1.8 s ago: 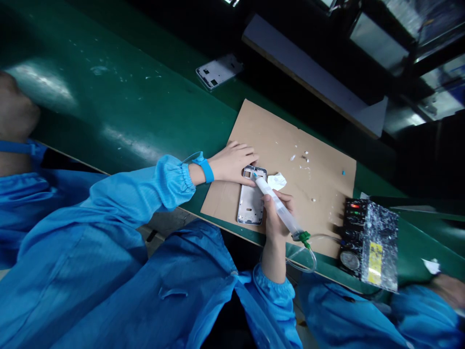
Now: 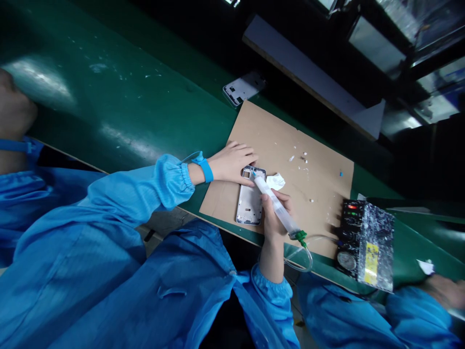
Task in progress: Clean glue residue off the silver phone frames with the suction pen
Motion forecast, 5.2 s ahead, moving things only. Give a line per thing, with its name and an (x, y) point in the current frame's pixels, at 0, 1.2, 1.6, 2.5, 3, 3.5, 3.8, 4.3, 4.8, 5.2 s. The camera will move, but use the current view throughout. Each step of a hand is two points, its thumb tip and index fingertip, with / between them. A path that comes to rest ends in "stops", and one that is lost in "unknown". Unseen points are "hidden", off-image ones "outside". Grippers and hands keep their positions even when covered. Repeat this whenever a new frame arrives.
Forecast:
white syringe-style suction pen with green cap: (277, 207) (286, 215) (285, 211) (283, 234) (289, 235) (302, 232) (303, 233) (292, 224) (289, 222) (288, 221)
silver phone frame: (250, 196) (242, 118) (282, 86) stops
silver phone frame: (243, 88) (243, 88) (243, 88) (307, 105) (253, 207) (258, 213) (274, 219) (263, 210) (260, 207) (260, 207)
left hand: (254, 184)/(250, 167) (231, 109)/(225, 84) (276, 93)/(262, 80) (257, 115)/(277, 84) (220, 193)/(250, 193) (240, 213)/(248, 177) (256, 209)/(269, 183) (252, 196)/(252, 180) stops
right hand: (264, 193)/(270, 192) (277, 200)/(279, 197) (279, 198)/(277, 195) (279, 218)/(277, 213) (281, 220)/(281, 218) (295, 217)/(296, 215) (298, 219)/(299, 220) (278, 211)/(279, 211) (275, 208)/(277, 211) (275, 207)/(277, 210)

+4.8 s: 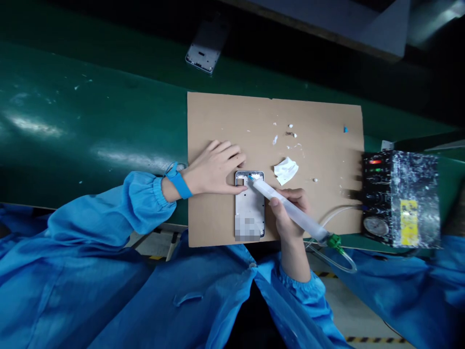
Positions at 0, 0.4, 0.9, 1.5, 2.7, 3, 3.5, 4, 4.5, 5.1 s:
white syringe-style suction pen with green cap: (292, 209) (291, 208) (293, 209) (294, 210) (298, 209) stops

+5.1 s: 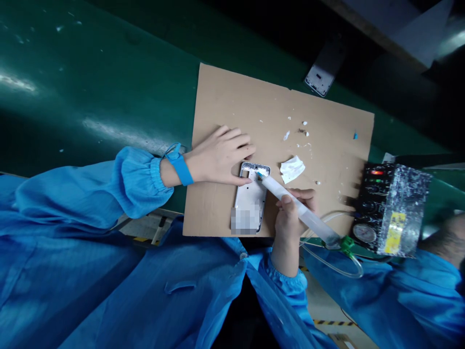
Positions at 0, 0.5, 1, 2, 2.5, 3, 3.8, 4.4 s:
silver phone frame: (251, 198) (250, 197) (249, 197) (249, 197) (249, 197) (249, 197) (249, 195) (153, 25)
left hand: (250, 179)/(247, 160) (250, 179)/(246, 160) (250, 179)/(247, 160) (251, 179)/(248, 160) (252, 179)/(249, 159) (251, 179)/(248, 160) (249, 174)/(243, 154) outside
right hand: (284, 194)/(287, 197) (283, 193)/(287, 196) (283, 194)/(287, 196) (281, 192)/(285, 193) (280, 191)/(284, 192) (282, 192)/(286, 195) (299, 193)/(298, 198) (301, 196)/(292, 196)

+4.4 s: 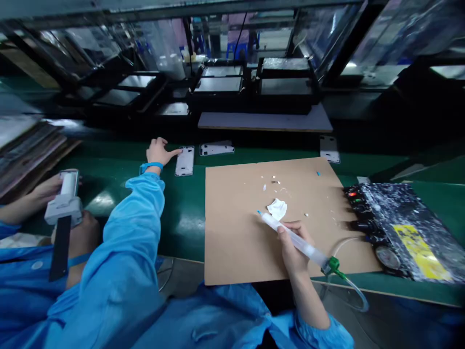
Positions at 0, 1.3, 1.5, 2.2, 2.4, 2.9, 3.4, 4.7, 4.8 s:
white syringe-style suction pen with green cap: (294, 239) (306, 244) (311, 247) (289, 240) (283, 237) stops
silver phone frame: (185, 161) (199, 154) stops
silver phone frame: (217, 148) (243, 221) (250, 230) (254, 239) stops
left hand: (182, 151)/(169, 145) (238, 232)/(243, 207) (240, 231)/(251, 205) (254, 225)/(251, 203) (253, 224)/(245, 208) stops
right hand: (279, 225)/(282, 229) (290, 231)/(294, 229) (295, 232)/(298, 232) (273, 229)/(279, 229) (266, 230)/(275, 227) (272, 235)/(277, 227) (272, 233)/(278, 226) (270, 229)/(277, 227) (268, 228)/(277, 227)

